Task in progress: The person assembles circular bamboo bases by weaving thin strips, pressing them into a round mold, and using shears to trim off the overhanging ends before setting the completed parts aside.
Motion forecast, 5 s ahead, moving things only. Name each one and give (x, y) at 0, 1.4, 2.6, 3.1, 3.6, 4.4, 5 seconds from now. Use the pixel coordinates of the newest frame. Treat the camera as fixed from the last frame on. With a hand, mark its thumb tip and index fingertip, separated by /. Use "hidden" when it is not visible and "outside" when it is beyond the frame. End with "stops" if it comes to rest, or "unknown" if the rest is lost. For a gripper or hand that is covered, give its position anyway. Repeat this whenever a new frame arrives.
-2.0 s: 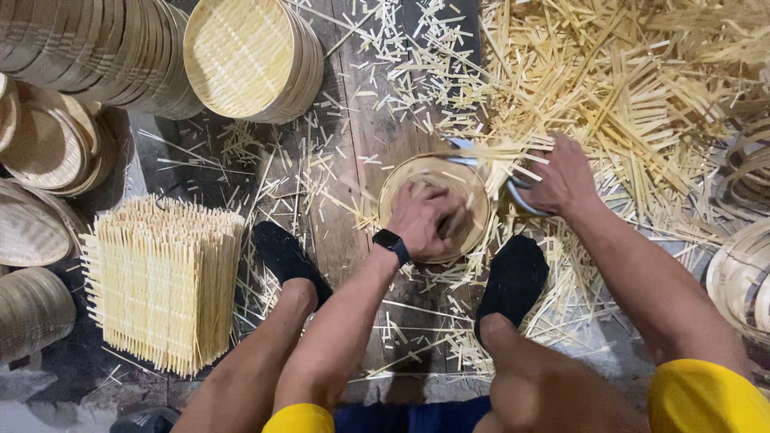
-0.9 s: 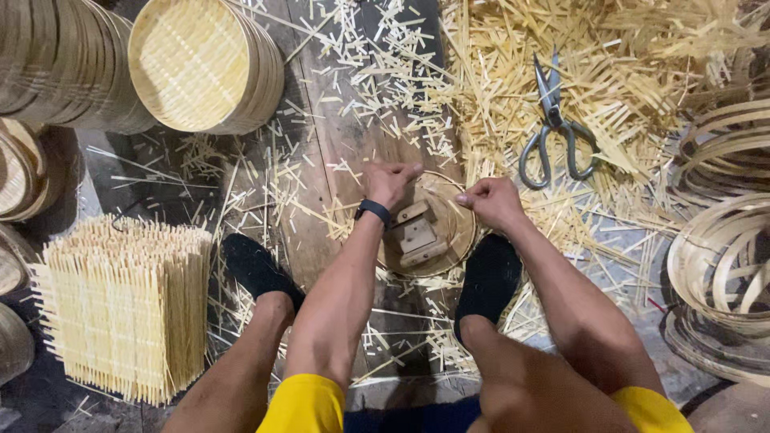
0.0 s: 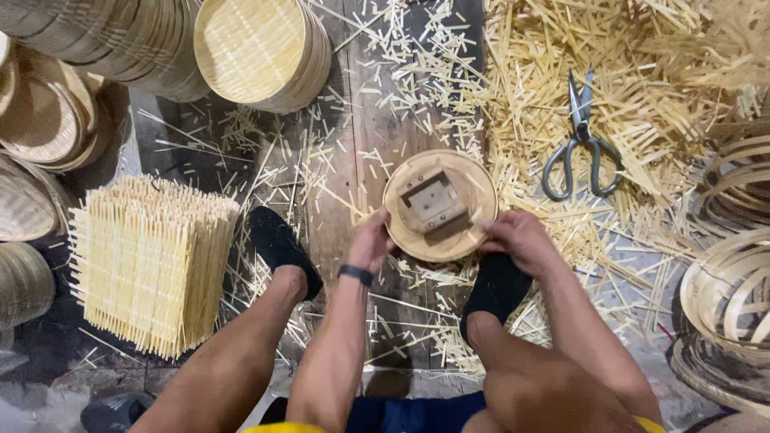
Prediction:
round wooden mold with handle: (438, 204) (577, 167) (557, 165) (560, 175) (539, 177) stops
round woven bamboo tray: (439, 206) (401, 187) (240, 28) (236, 28) (243, 15) stops
left hand: (386, 214)/(392, 209) (366, 155)/(353, 146) (269, 93)/(273, 75) (249, 92)/(254, 71) (187, 275)/(183, 261) outside (264, 431)/(258, 432)
right hand: (487, 227)/(487, 228) (555, 180)/(617, 148) (547, 183)/(601, 140) (550, 192)/(616, 147) (460, 346)/(471, 329) (472, 223)/(488, 214) (523, 240)/(537, 235)

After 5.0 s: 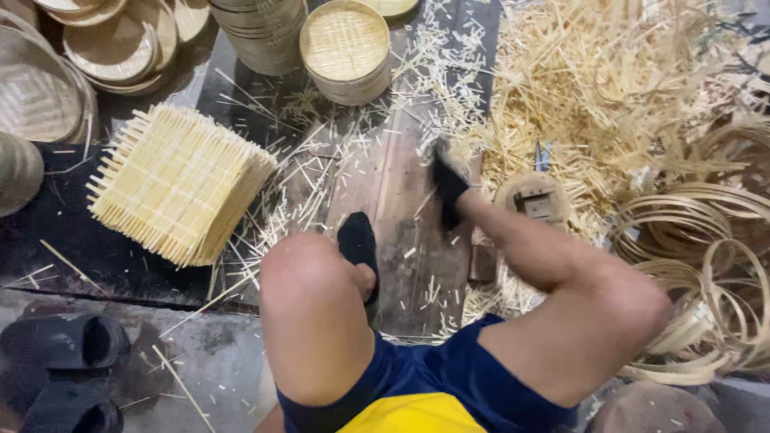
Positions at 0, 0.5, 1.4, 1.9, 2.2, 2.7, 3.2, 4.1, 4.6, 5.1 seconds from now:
round wooden mold with handle: (532, 204) (532, 204) (532, 204) (532, 204) (532, 204) (532, 204) (532, 204) (548, 188) (466, 147) (428, 161)
round woven bamboo tray: (344, 41) (344, 41) (328, 36) (328, 35) (328, 31) (328, 33) (328, 35) (335, 28) stops
left hand: (346, 277)/(341, 277) (288, 215)/(283, 212) (284, 49)/(281, 49) (285, 49)/(281, 49) (285, 46)/(280, 42) (290, 50)/(280, 51) (289, 48)/(286, 54) (347, 127)/(342, 122) (422, 139)/(419, 133) (264, 162)/(226, 133)
right hand: (506, 240)/(515, 240) (580, 242)/(587, 241) (371, 26)/(371, 24) (369, 24)/(372, 22) (369, 24)/(370, 22) (370, 25)/(370, 21) (372, 30)/(374, 28) (527, 208)/(578, 193) (517, 147)/(496, 150) (481, 165)/(479, 172)

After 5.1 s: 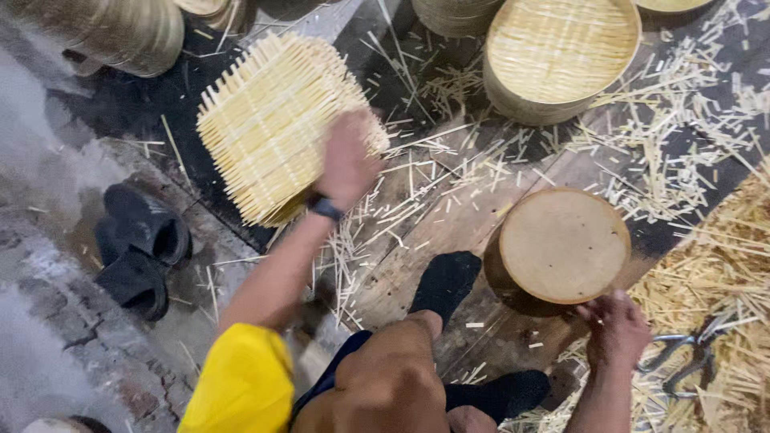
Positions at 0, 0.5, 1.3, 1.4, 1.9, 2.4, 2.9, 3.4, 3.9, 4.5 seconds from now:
woven bamboo mat: (279, 130) (270, 131) (616, 223) (602, 254) (591, 239) (597, 250) stops
thin bamboo hoop: hidden hidden hidden hidden hidden hidden outside outside outside (585, 371)
left hand: (384, 162)/(363, 114) (227, 167)/(219, 169) (499, 146)/(485, 133) (523, 196)/(516, 187) (505, 198)/(497, 191) (491, 178)/(468, 152) (675, 327)/(695, 316) (720, 387)/(716, 392) (654, 288)/(612, 335) (632, 264)/(599, 277)
right hand: (618, 292)/(610, 292) (621, 309)/(610, 306) (707, 302)/(677, 275) (642, 285)/(634, 279) (609, 268)/(627, 267) outside outside outside (645, 358)/(657, 354) (754, 367)/(725, 404)

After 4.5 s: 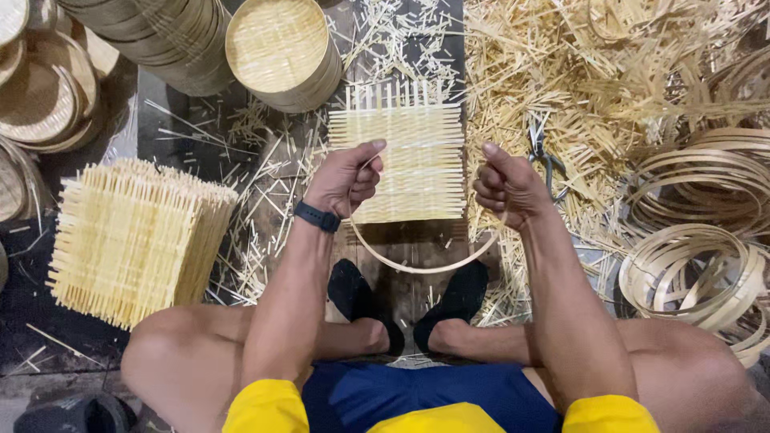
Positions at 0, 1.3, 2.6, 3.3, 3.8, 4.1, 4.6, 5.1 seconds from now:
metal shears: (538, 154) (538, 154) (538, 154) (538, 154) (538, 154) (538, 154) (536, 165) (538, 204)
woven bamboo mat: (397, 159) (397, 159) (391, 146) (395, 155) (386, 163) (432, 135) (435, 159) (441, 172)
thin bamboo hoop: (423, 229) (394, 169) (396, 164) (398, 168) (386, 169) hidden hidden hidden
left hand: (379, 142)/(375, 165) (345, 167)/(339, 168) (390, 124)/(391, 118) (393, 114)/(389, 123) (387, 139)/(384, 117) (423, 152)/(429, 140) (440, 197)/(422, 140) (434, 215)/(452, 151)
right hand: (489, 141)/(503, 175) (442, 164)/(446, 160) (368, 219)/(368, 181) (410, 117)/(419, 138) (492, 113)/(490, 118) (602, 183)/(612, 192) (524, 200)/(546, 185) (521, 222)/(530, 235)

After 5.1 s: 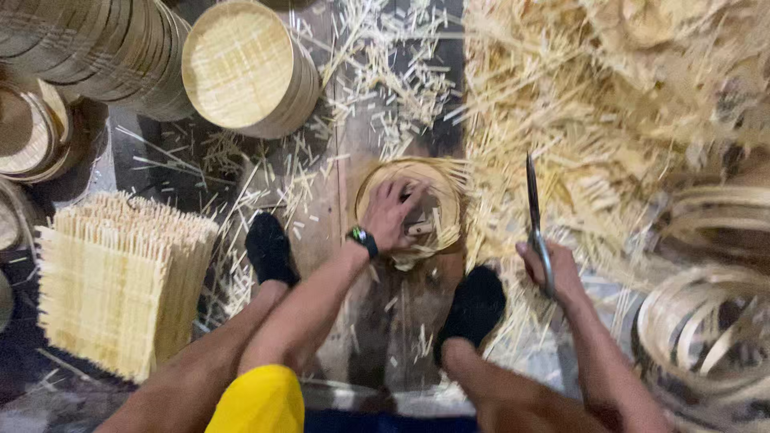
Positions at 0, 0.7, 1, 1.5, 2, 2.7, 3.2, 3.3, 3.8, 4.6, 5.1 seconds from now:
metal shears: (537, 235) (485, 191) (484, 193) (480, 188) (479, 189) (465, 183) (467, 183) (472, 187) (479, 192) (471, 190) (468, 189)
left hand: (414, 246)/(429, 179) (419, 236)/(408, 178) (411, 240)/(420, 183) (436, 238)/(385, 181) (415, 249)/(415, 179) (433, 238)/(392, 181) (448, 218)/(408, 186) (441, 221)/(405, 183) (424, 250)/(426, 202) (436, 246)/(434, 188) (413, 266)/(441, 215)
right hand: (519, 249)/(532, 261) (494, 207)/(519, 192) (499, 203)/(515, 189) (486, 209)/(519, 196) (484, 208)/(515, 208) (470, 200)/(503, 174) (479, 198)/(504, 181) (495, 190)/(508, 194) (485, 209)/(513, 194) (479, 208)/(508, 186) (499, 206)/(499, 184)

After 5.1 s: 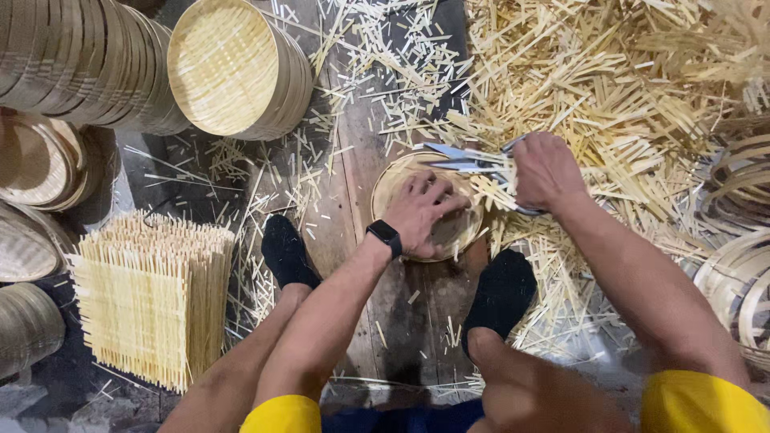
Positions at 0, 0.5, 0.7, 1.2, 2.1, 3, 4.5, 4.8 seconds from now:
metal shears: (491, 164) (603, 196) (570, 249) (637, 14) (560, 137) stops
round wooden mold with handle: (427, 206) (428, 199) (439, 197) (444, 205) (444, 205) (442, 198) (516, 223) (508, 220)
woven bamboo mat: (427, 206) (427, 200) (437, 200) (437, 203) (446, 210) (443, 196) (399, 187) (410, 147)
left hand: (440, 252)/(464, 196) (432, 194)/(413, 151) (441, 192)/(420, 154) (444, 191)/(421, 157) (452, 147)/(433, 148) (409, 229)/(415, 224) (402, 178)/(382, 154) (418, 215)/(425, 190)
right hand: (528, 178)/(527, 154) (585, 211)/(605, 216) (564, 260)/(590, 254) (631, 34)/(640, 44) (492, 192)/(502, 200) (487, 225)/(487, 232) (546, 246)/(550, 192) (550, 243)/(555, 188)

